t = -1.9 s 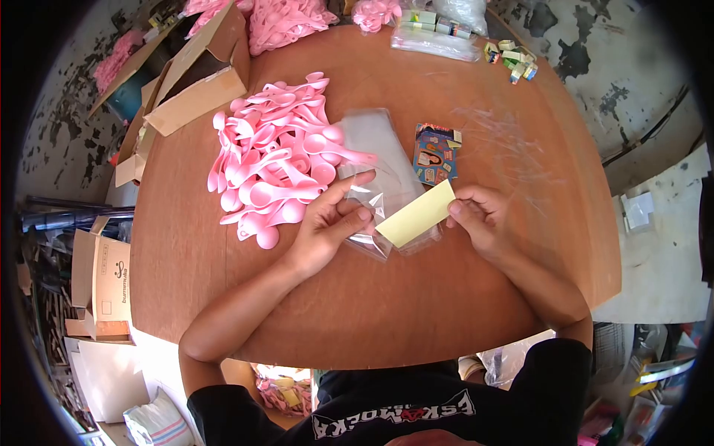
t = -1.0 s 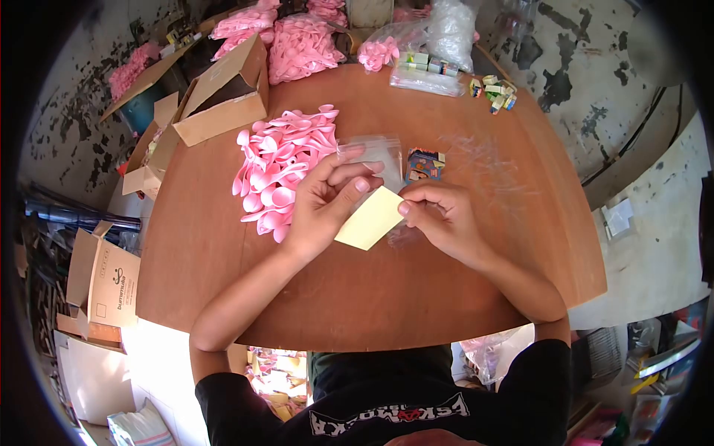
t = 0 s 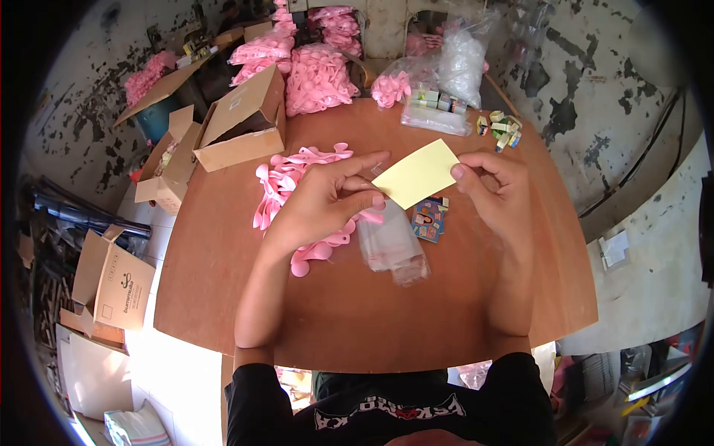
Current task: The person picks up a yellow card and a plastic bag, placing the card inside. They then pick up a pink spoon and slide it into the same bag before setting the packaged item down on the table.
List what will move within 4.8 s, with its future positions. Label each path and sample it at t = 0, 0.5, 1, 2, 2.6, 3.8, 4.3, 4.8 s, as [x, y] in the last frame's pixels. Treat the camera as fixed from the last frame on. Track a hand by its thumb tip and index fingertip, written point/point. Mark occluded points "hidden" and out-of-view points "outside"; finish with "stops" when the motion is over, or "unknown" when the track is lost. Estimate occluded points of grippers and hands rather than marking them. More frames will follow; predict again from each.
yellow-backed card: [417, 174] [402, 195] [378, 233] [317, 234] [287, 233] [373, 358] [375, 349] [375, 344]
clear plastic bag: [374, 187] [385, 198] [389, 215] [333, 197] [308, 185] [384, 324] [392, 317] [389, 315]
pink plastic spoon: [359, 214] [359, 214] [359, 214] [359, 214] [347, 205] [425, 305] [424, 292] [415, 298]
left hand: [378, 201]/[383, 159] [387, 204]/[390, 165] [384, 216]/[391, 178] [320, 215]/[333, 160] [290, 205]/[297, 148] [380, 336]/[375, 296] [385, 333]/[388, 286] [391, 329]/[391, 283]
right hand: [455, 168]/[451, 166] [435, 187]/[432, 176] [405, 230]/[401, 216] [396, 221]/[384, 193] [369, 217]/[371, 209] [463, 299]/[471, 287] [451, 278]/[457, 269] [440, 279]/[447, 269]

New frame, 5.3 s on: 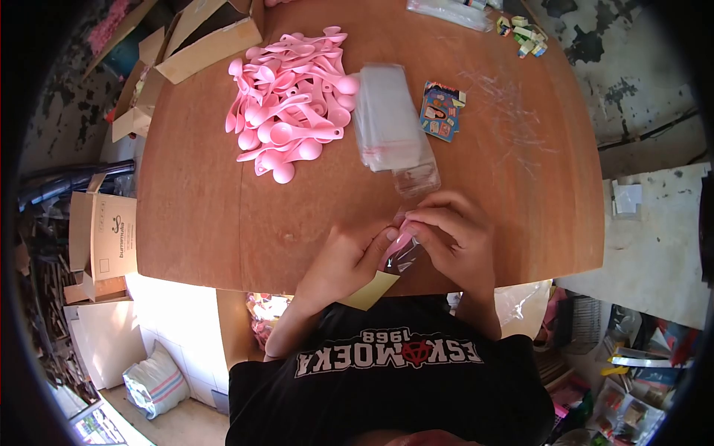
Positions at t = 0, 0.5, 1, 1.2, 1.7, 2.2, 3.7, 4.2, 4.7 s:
yellow-backed card: [369, 289] [379, 287] [390, 284] [391, 282] [400, 275] [408, 267] [379, 287] [378, 283] [267, 335]
clear plastic bag: [396, 251] [400, 281] [401, 259] [404, 252] [424, 283] [410, 244] [383, 272] [379, 263] [274, 330]
pink plastic spoon: [399, 241] [402, 256] [405, 271] [408, 262] [435, 267] [422, 249] [394, 257] [394, 253] [284, 327]
left hand: [390, 235]/[398, 229] [396, 278]/[395, 271] [381, 258]/[393, 237] [376, 249]/[388, 227] [404, 292]/[396, 220] [410, 268]/[409, 222] [350, 246]/[362, 237] [365, 264]/[366, 225] [262, 325]/[274, 319]
right hand: [411, 224]/[415, 214] [419, 257]/[421, 254] [539, 225]/[543, 216] [539, 191]/[544, 183] [439, 272]/[452, 256] [443, 242]/[442, 199] [420, 255]/[407, 248] [406, 264]/[404, 243] [418, 256]/[413, 232]

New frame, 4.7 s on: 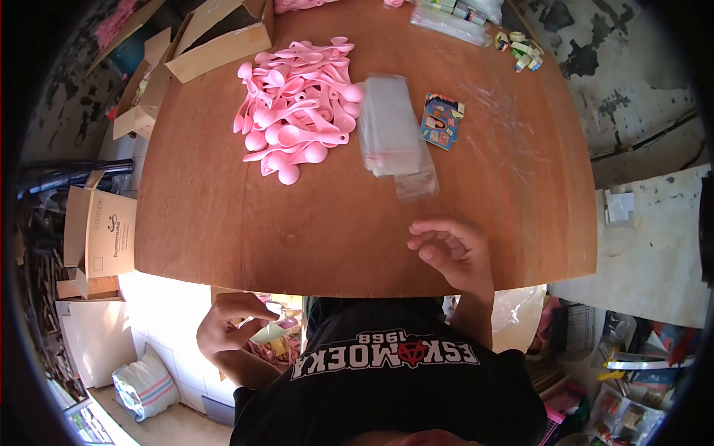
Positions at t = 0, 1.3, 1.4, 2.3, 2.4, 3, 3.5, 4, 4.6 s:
pile of pink spoons: [297, 108] [297, 108] [297, 108] [297, 108] [301, 105] [301, 113] [302, 120] [298, 145] [302, 153]
left hand: [263, 321]/[276, 314] [350, 356]/[366, 344] [352, 352]/[366, 341] [250, 73]/[242, 65] [270, 60]/[260, 50] [285, 55]/[283, 47] [284, 61]/[282, 52] [276, 83]/[275, 70] [280, 87]/[277, 79]
right hand: [421, 251]/[416, 228] [415, 176]/[415, 171] [414, 175]/[414, 170] [356, 95]/[362, 67] [328, 64]/[342, 38] [290, 49]/[304, 38] [290, 54]/[301, 42] [286, 77]/[295, 61] [302, 66]/[312, 51]

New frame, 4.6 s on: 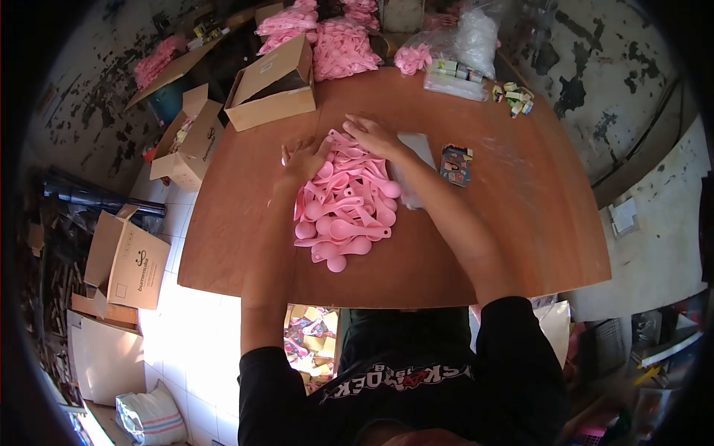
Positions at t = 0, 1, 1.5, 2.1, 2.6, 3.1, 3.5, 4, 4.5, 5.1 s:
left hand: [331, 144]/[325, 138] [385, 333]/[394, 312] [388, 328]/[391, 318] [380, 319]/[381, 307] [379, 311]/[381, 301] [378, 308]/[379, 299] [389, 308]/[393, 299] [425, 245]/[448, 231] [418, 233]/[449, 222] [419, 218]/[427, 214]
right hand: [347, 129]/[352, 117] [459, 209]/[465, 193] [457, 212]/[465, 203] [459, 212]/[466, 203] [460, 213]/[466, 203] [463, 209]/[465, 205] [464, 206]/[467, 206] [462, 208]/[465, 211] [456, 213]/[450, 209] [453, 218]/[443, 204]

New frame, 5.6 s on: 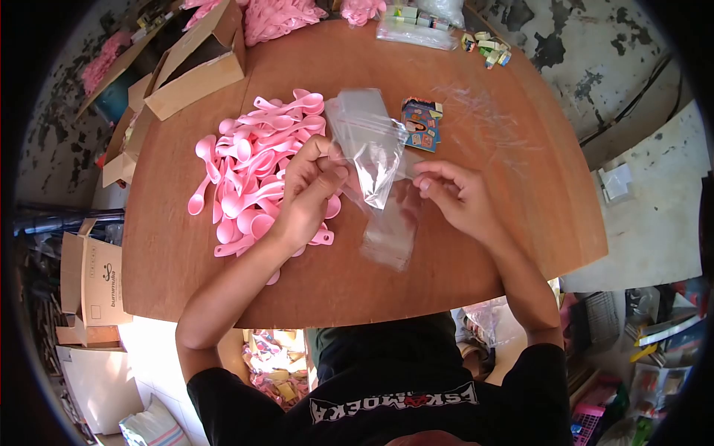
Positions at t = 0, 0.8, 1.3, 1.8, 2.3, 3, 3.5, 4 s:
clear plastic bag: [371, 159] [351, 205] [361, 209] [360, 214] [374, 218] [400, 232] [418, 238] [355, 278]
yellow-backed card: [421, 125] [433, 114] [419, 128] [405, 147] [397, 178] [391, 219] [375, 274] [359, 326]
left hand: [340, 171]/[345, 165] [361, 168]/[366, 167] [376, 179]/[381, 165] [374, 182]/[379, 158] [393, 188]/[397, 165] [417, 198]/[420, 174] [433, 219]/[434, 186] [373, 298]/[360, 265]
right hand: [424, 184]/[414, 167] [454, 130]/[454, 122] [463, 135]/[456, 123] [446, 144]/[439, 136] [438, 164]/[432, 156] [428, 208]/[414, 193] [425, 236]/[412, 226] [415, 235]/[394, 221]

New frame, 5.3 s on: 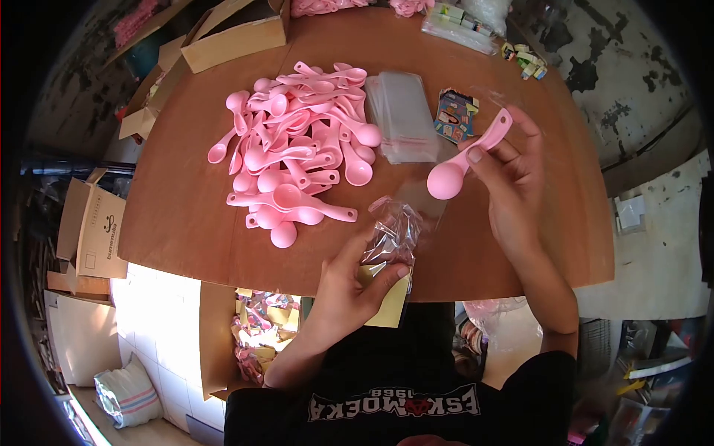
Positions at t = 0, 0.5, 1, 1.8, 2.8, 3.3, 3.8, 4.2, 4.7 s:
clear plastic bag: [390, 245] [431, 245] [442, 267] [465, 302] [505, 253] [474, 225] [448, 216] [441, 231] [440, 242]
yellow-backed card: [385, 297] [423, 290] [427, 305] [445, 336] [488, 282] [470, 259] [443, 261] stops
pink plastic spoon: [470, 155] [451, 219] [451, 255] [466, 298] [514, 260] [478, 233] [449, 229] [443, 225] [441, 226]
left hand: [403, 270]/[392, 225] [442, 265]/[432, 216] [436, 259]/[442, 224] [446, 296]/[468, 269] [465, 286]/[418, 196] [470, 251]/[451, 174] [441, 227]/[433, 191] [420, 216]/[420, 203] [409, 221]/[422, 208]
right hand: [472, 149]/[501, 107] [459, 216]/[476, 169] [459, 234]/[463, 223] [538, 254]/[542, 249] [533, 239]/[524, 217] [515, 200]/[498, 183] [463, 210]/[451, 206] [465, 213]/[453, 199] [467, 220]/[459, 216]

